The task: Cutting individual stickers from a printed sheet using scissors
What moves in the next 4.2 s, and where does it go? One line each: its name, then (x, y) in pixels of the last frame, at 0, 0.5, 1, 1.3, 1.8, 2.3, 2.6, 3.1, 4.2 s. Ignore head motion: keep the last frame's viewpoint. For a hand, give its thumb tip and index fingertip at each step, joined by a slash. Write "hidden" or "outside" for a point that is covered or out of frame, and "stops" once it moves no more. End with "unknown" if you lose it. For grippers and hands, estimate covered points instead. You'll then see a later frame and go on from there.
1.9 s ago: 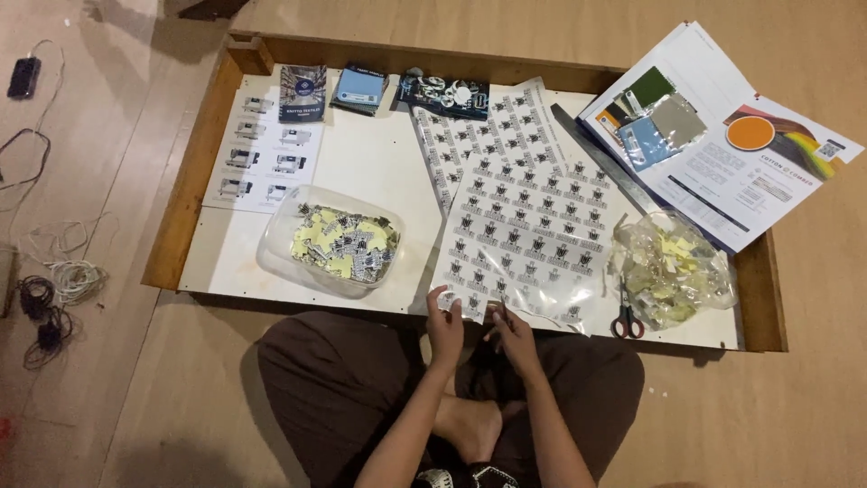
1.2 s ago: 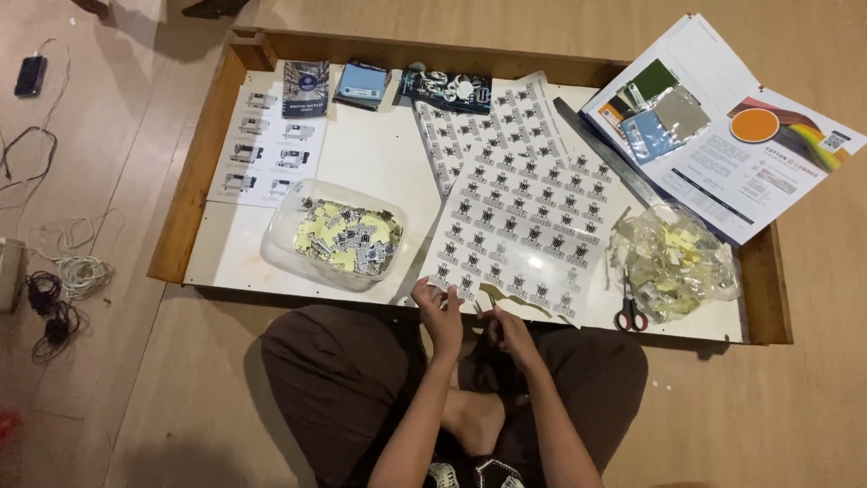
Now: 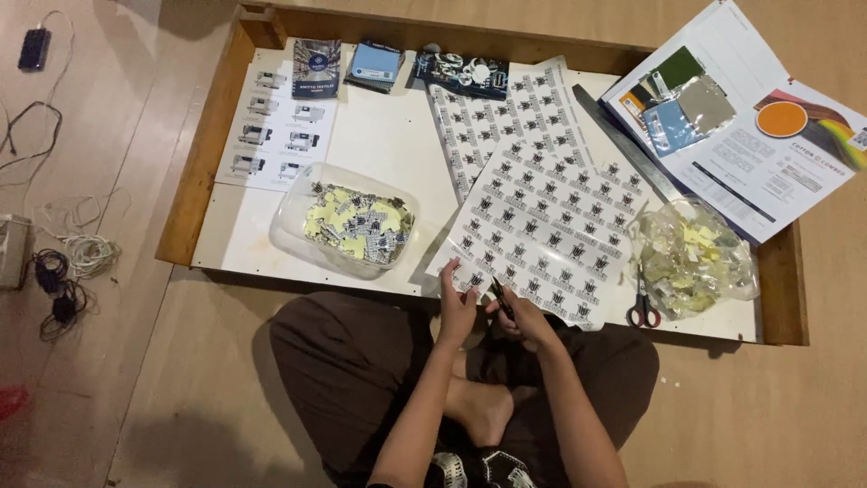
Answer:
small black snip scissors: (501, 298) (503, 288) (497, 287) (497, 286) (495, 283) (494, 282) (493, 280) stops
right hand: (504, 281)/(492, 312) (497, 284)/(503, 309) (495, 281)/(503, 307) (495, 281)/(500, 305) (491, 275)/(497, 302) (490, 275)/(497, 303) (489, 276)/(494, 301) (488, 276)/(494, 299) (481, 276)/(494, 302)

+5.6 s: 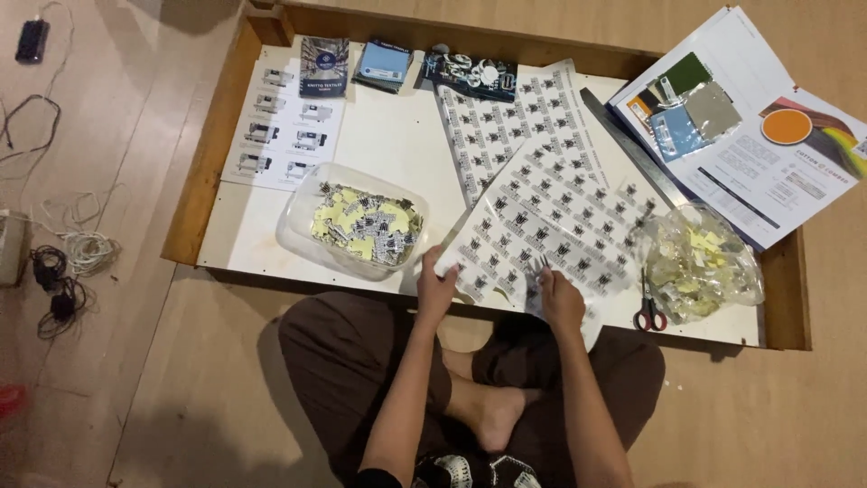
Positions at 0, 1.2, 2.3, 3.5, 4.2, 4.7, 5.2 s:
printed sticker sheet: (549, 228) (507, 192) (505, 194) (506, 195) (512, 199) (519, 204) (521, 195)
small black snip scissors: (543, 267) (511, 306) stops
left hand: (456, 265)/(442, 243) (480, 279)/(469, 277) (482, 285)/(492, 272) (495, 298)/(497, 276) (498, 301)/(501, 280) stops
right hand: (545, 269)/(541, 282) (519, 303)/(507, 318) (521, 301)/(503, 322) (517, 301)/(510, 326) stops

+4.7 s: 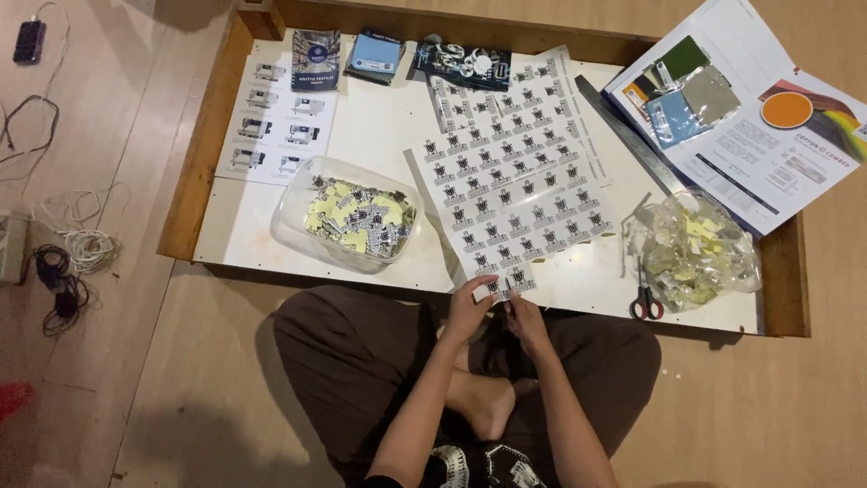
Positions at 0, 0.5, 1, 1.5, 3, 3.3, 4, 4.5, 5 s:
printed sticker sheet: (512, 194) (514, 185) (514, 171) (532, 176) stops
small black snip scissors: (509, 301) (509, 302) (551, 286) (527, 293) (534, 304) (525, 306) (519, 304) (523, 300) (523, 292)
small cut-out sticker: hidden (515, 278) (527, 280) (526, 275) (500, 295) (492, 304) (491, 289) (495, 274) (487, 271)
left hand: (495, 296)/(499, 275) (495, 297)/(497, 276) (475, 270)/(471, 252) (465, 272)/(465, 252) (483, 312)/(500, 300) (489, 304)/(478, 282) (486, 294)/(485, 290) (498, 286)/(489, 273) (493, 281)/(481, 266)
right hand: (514, 287)/(505, 311) (512, 288)/(505, 313) (531, 289)/(550, 287) (520, 296)/(534, 293) (505, 307)/(523, 318) (501, 312)/(515, 318) (522, 306)/(506, 300) (524, 306)/(517, 293) (521, 308)/(511, 302)

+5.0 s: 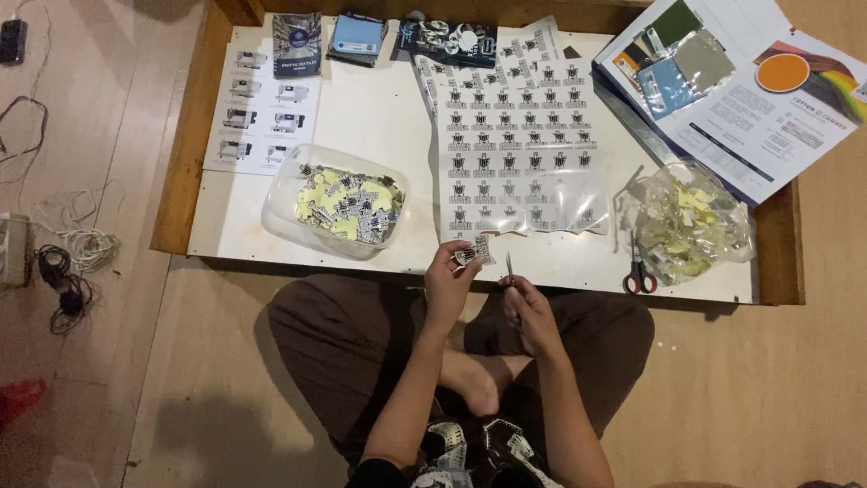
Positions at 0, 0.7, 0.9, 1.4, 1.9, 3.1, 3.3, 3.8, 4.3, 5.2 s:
left hand: (480, 262)/(468, 247) (487, 264)/(477, 246) (485, 266)/(474, 250) (486, 265)/(474, 250) (486, 264)/(476, 251) (489, 266)/(477, 250) (490, 268)/(479, 252) (486, 268)/(477, 251) (489, 272)/(480, 254) (492, 274)/(483, 260)

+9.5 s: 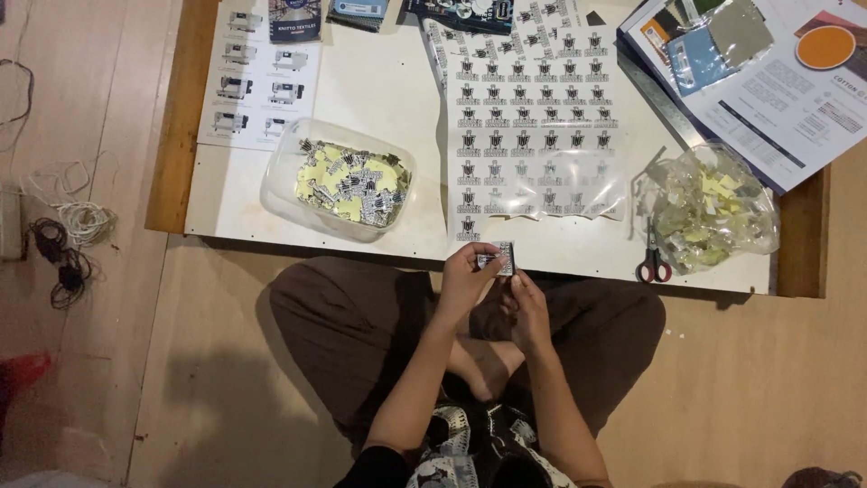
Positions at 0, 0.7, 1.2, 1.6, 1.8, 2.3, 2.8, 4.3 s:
small cut-out sticker: (496, 259) (492, 254) (490, 251) (495, 264) (498, 264) (501, 265) (502, 264) (486, 243)

